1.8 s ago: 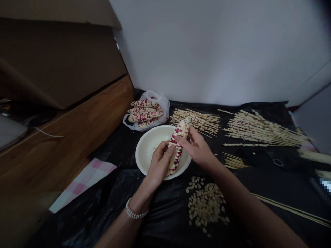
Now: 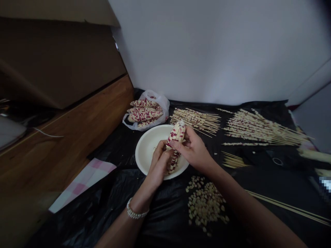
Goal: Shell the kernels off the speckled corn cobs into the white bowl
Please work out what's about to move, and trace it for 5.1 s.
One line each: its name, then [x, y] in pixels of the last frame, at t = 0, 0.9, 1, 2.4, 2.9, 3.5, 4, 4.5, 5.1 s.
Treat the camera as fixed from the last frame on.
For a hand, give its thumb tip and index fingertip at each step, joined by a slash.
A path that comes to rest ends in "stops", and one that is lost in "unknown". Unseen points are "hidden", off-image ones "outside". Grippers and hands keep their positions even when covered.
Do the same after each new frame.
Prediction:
left hand: [172, 151]/[174, 144] [174, 153]/[175, 143] [175, 152]/[176, 143] [169, 151]/[170, 145] [170, 149]/[173, 145] [171, 143]/[172, 142] [168, 150]/[171, 147] [172, 147]/[173, 144] [166, 151]/[171, 146]
right hand: [170, 142]/[175, 134] [171, 141]/[175, 133] [171, 141]/[175, 133] [171, 141]/[175, 135] [171, 141]/[176, 135] [175, 136]/[177, 130] [172, 140]/[174, 134] [173, 139]/[175, 132] [171, 141]/[174, 133]

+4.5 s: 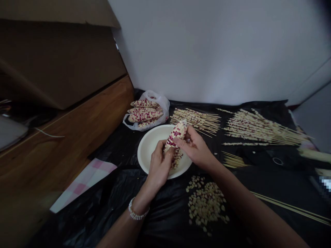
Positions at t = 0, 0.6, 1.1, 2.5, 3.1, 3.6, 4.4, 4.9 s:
left hand: [172, 146]/[173, 144] [166, 151]/[171, 146] [172, 145]/[173, 145] [171, 151]/[174, 147] [170, 153]/[174, 148] [171, 150]/[174, 147] [169, 151]/[173, 150] [171, 149]/[173, 149]

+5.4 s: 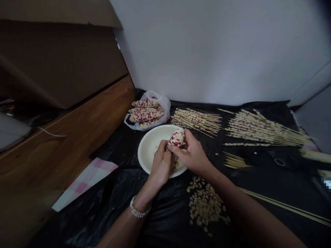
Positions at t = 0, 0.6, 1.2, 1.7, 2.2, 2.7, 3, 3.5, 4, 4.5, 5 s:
left hand: [170, 151]/[173, 146] [172, 146]/[172, 140] [173, 146]/[172, 143] [170, 149]/[172, 143] [173, 148]/[173, 144] [173, 146]/[173, 142] [172, 147]/[174, 143] [168, 149]/[172, 142] [172, 144]/[173, 139] [171, 145]/[172, 143] [172, 143]/[175, 142]
right hand: [169, 147]/[175, 139] [178, 134]/[176, 128] [173, 141]/[175, 132] [173, 141]/[175, 134] [170, 144]/[174, 136] [173, 141]/[175, 132] [172, 140]/[175, 135] [174, 139]/[176, 135] [174, 139]/[176, 135] [172, 141]/[176, 137] [175, 138]/[178, 135]

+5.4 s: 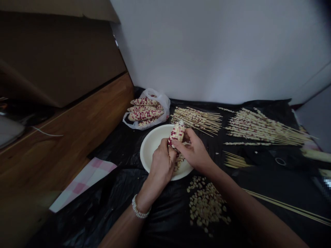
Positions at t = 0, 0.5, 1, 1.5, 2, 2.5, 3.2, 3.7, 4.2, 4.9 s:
purple and white speckled corn cob: [176, 140] [177, 138] [178, 139] [177, 140] [179, 138] [179, 139] [177, 140] [179, 140] [181, 141] [183, 139]
left hand: [171, 146]/[173, 145] [168, 139]/[172, 137] [172, 141]/[173, 140] [170, 143]/[171, 143] [173, 142]/[174, 141] [173, 144]/[174, 142] [172, 147]/[173, 144] [176, 146]/[174, 141] [174, 147]/[175, 142] [177, 145]/[175, 143]
right hand: [173, 140]/[177, 137] [177, 136]/[180, 131] [176, 137]/[180, 134] [175, 138]/[178, 134] [180, 134]/[182, 131] [175, 138]/[179, 133] [173, 140]/[178, 136] [175, 137]/[181, 134] [175, 138]/[182, 137] [178, 135]/[186, 135]

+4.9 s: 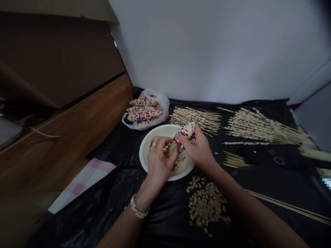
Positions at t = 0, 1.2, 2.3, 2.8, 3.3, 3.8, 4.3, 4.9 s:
purple and white speckled corn cob: [182, 139] [184, 137] [189, 134] [192, 130] [194, 129] [183, 129] [184, 132] [185, 134]
left hand: [176, 145]/[173, 143] [168, 149]/[173, 146] [126, 204]/[129, 203] [143, 177]/[140, 179] [169, 142]/[172, 144] [180, 145]/[183, 141] [174, 138]/[182, 152] [179, 152]/[182, 143]
right hand: [177, 135]/[185, 135] [182, 131]/[190, 130] [189, 125]/[195, 123] [194, 121]/[201, 120] [197, 118]/[203, 119] [189, 121]/[182, 124] [187, 120]/[182, 128] [184, 126]/[181, 127]

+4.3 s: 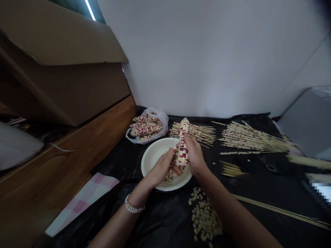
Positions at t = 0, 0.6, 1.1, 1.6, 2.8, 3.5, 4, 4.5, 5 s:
left hand: [174, 148]/[183, 162] [179, 162]/[182, 153] [179, 158]/[181, 154] [177, 159]/[181, 153] [177, 158]/[179, 155] [172, 156]/[178, 158] [174, 154]/[180, 152] [171, 153]/[179, 153] [172, 153]/[179, 163]
right hand: [184, 133]/[181, 140] [182, 138]/[180, 139] [184, 136]/[181, 140] [183, 137]/[181, 139] [182, 138]/[179, 141] [170, 145]/[175, 143] [170, 145]/[174, 143] [170, 146]/[175, 142] [176, 140]/[176, 140]

